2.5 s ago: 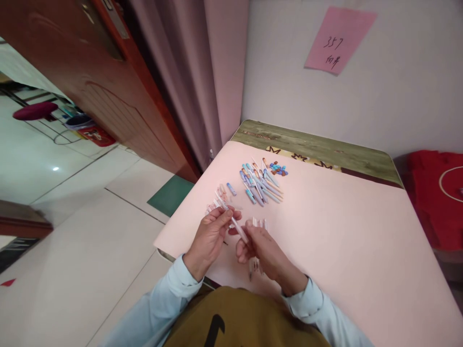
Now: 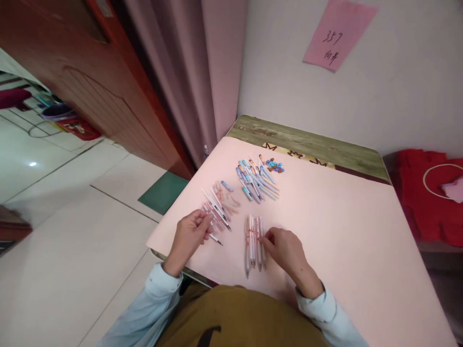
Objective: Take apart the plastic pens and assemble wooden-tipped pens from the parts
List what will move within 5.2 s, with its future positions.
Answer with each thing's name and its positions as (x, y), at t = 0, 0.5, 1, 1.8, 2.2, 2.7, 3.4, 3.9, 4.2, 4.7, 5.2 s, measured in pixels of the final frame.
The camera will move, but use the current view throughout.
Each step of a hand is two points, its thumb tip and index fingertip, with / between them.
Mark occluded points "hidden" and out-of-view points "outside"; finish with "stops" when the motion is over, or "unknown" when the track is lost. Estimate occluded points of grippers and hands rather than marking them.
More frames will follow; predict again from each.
pale pink plastic pen: (262, 239) (263, 234) (240, 231) (230, 221) (225, 216) (227, 215) (202, 209) (201, 210) (194, 224) (205, 233) (215, 232)
white pen refill: (214, 237) (214, 237) (214, 237) (214, 237) (214, 237) (214, 237) (214, 237) (214, 237) (201, 265) (216, 215) hidden
left hand: (215, 215)/(210, 224) (222, 217)/(218, 224) (241, 219)/(246, 218) (230, 212)/(233, 213) (227, 210)/(229, 210) (227, 209)/(228, 208) (197, 200)/(198, 199) (207, 203)/(207, 203) (193, 205)/(190, 206) (206, 229)/(197, 239) (215, 224)/(209, 235)
right hand: (265, 237)/(269, 245) (268, 236)/(271, 239) (244, 228)/(235, 237) (240, 222)/(230, 239) (236, 226)/(235, 234) (235, 229)/(236, 228) (240, 229)/(237, 238) (229, 219)/(227, 212) (215, 259)/(217, 257) (228, 223)/(229, 222) (261, 235)/(268, 243)

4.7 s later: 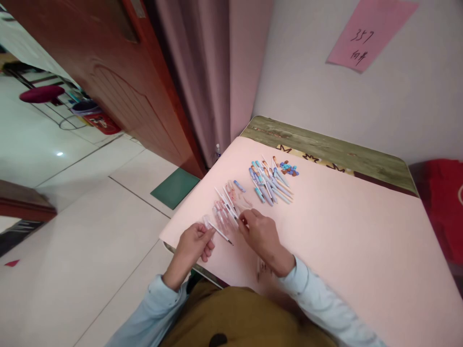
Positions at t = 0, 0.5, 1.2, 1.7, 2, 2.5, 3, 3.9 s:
pale pink plastic pen: (217, 230) (233, 230) (237, 242) stops
pale pink plastic pen: (269, 242) (270, 246) (272, 230) (245, 222) (240, 225) (242, 219) (246, 220) (216, 183)
left hand: (218, 227)/(209, 235) (227, 223)/(221, 233) (228, 218)/(222, 226) (243, 215)/(247, 212) (241, 217)/(239, 217) (245, 212)/(242, 212) (250, 213)/(246, 211) (217, 173)/(212, 174)
right hand: (241, 222)/(241, 222) (273, 238)/(280, 247) (272, 234)/(272, 234) (254, 230)/(244, 243) (244, 242)/(244, 248) (253, 227)/(246, 235) (257, 225)/(250, 243) (254, 203)/(256, 206)

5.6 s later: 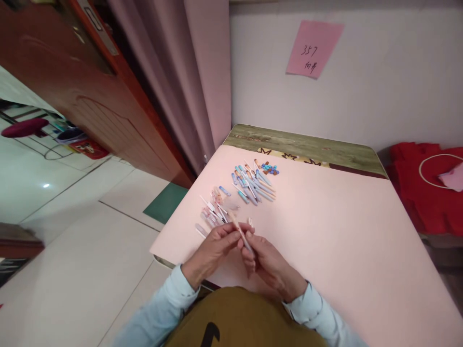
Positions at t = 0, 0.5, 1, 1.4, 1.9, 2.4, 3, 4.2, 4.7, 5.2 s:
pale pink plastic pen: (241, 232) (235, 233) (239, 230) (238, 228) (236, 226) (231, 225) (210, 214) hidden hidden hidden
pale pink plastic pen: (248, 244) (248, 244) (248, 244) (248, 244) (248, 244) (248, 244) (248, 244) (248, 244) (248, 244) (258, 240)
clear pink pen barrel: hidden hidden hidden hidden hidden hidden (239, 216) (227, 213) hidden hidden
left hand: (240, 230)/(248, 228) (240, 232)/(241, 232) (239, 223)/(242, 220) (238, 220)/(243, 217) (235, 220)/(240, 214) (226, 214)/(229, 211) (210, 217)/(203, 226) (202, 190)/(207, 186) (198, 190)/(203, 187) (207, 197)/(208, 192)
right hand: (247, 230)/(239, 247) (242, 244)/(242, 260) (245, 244)/(248, 246) (248, 238)/(244, 245) (248, 234)/(241, 246) (244, 240)/(245, 247) (246, 223)/(246, 232) (231, 216)/(232, 215) (246, 249)/(257, 248) (256, 238)/(262, 248)

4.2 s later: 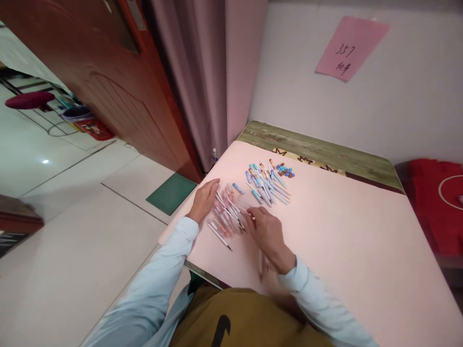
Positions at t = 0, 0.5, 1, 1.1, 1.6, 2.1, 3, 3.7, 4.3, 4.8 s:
pale pink plastic pen: (270, 247) (270, 247) (279, 242) (290, 235) (280, 226) (262, 212) (244, 209) (236, 207) (220, 195) (234, 209)
left hand: (218, 185)/(221, 180) (214, 183)/(218, 181) (228, 193)/(228, 188) (243, 200)/(243, 196) (272, 214)/(272, 213) (260, 204)/(257, 202) (246, 197)/(236, 203) (231, 197)/(225, 201) (217, 184)/(208, 188) (232, 204)/(228, 203)
right hand: (247, 214)/(247, 214) (260, 249)/(271, 250) (273, 240)/(277, 250) (278, 233)/(280, 242) (276, 228)/(263, 238) (264, 222)/(260, 226) (248, 223)/(245, 219) (244, 223)/(242, 221) (247, 219)/(249, 224) (252, 233)/(252, 230)

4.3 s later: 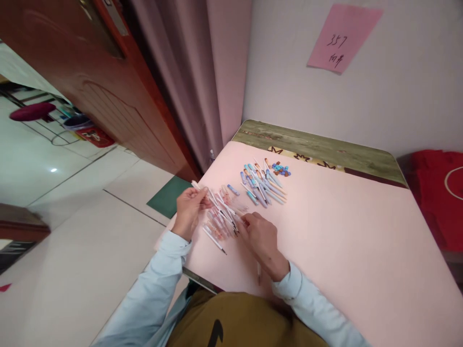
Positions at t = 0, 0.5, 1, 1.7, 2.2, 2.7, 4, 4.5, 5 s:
pale pink plastic pen: (211, 200) (226, 213) (225, 208) hidden hidden hidden hidden hidden hidden
pale pink plastic pen: (259, 271) (259, 271) (259, 271) (288, 245) (255, 278) (234, 252) (222, 233) (194, 218) (210, 222)
clear pink pen barrel: hidden hidden hidden hidden hidden hidden hidden (242, 212) (233, 196)
left hand: (208, 188)/(200, 193) (226, 207)/(222, 206) (227, 210)/(217, 198) (231, 214)/(229, 213) (247, 255)/(248, 251) (237, 240)/(233, 239) (221, 222)/(218, 224) (192, 208)/(189, 211) (212, 208)/(204, 214)
right hand: (241, 222)/(243, 227) (246, 237)/(246, 233) (238, 214)/(239, 214) (276, 239)/(273, 248) (251, 261)/(246, 277) (244, 255)/(243, 262) (233, 252)/(241, 251) (244, 212)/(245, 214) (238, 201)/(239, 204)

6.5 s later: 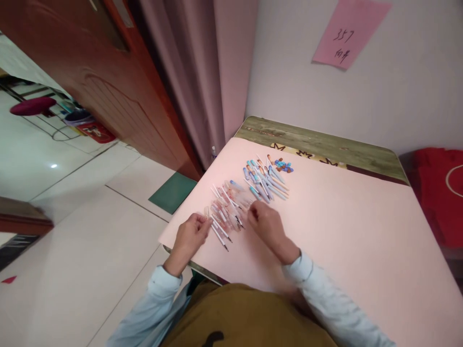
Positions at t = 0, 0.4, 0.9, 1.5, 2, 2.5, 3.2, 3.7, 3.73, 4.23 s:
pile of pink pen parts: (227, 211) (227, 212) (234, 211) (246, 204) (245, 204) (233, 198) (238, 198) (253, 198) stops
left hand: (214, 221)/(206, 225) (220, 238)/(209, 217) (223, 229)/(210, 217) (226, 221)/(214, 208) (227, 223)/(211, 208) (223, 223)/(211, 198) (212, 209)/(208, 196) (238, 191)/(244, 186) (238, 187)/(244, 184) (235, 179)/(238, 181)
right hand: (248, 214)/(246, 214) (252, 212)/(249, 213) (293, 208)/(290, 209) (299, 194)/(295, 194) (287, 194)/(281, 193) (294, 193)/(290, 193) (295, 193)/(291, 194) (296, 192)/(291, 193) (297, 192)/(291, 193) (259, 196)/(259, 197)

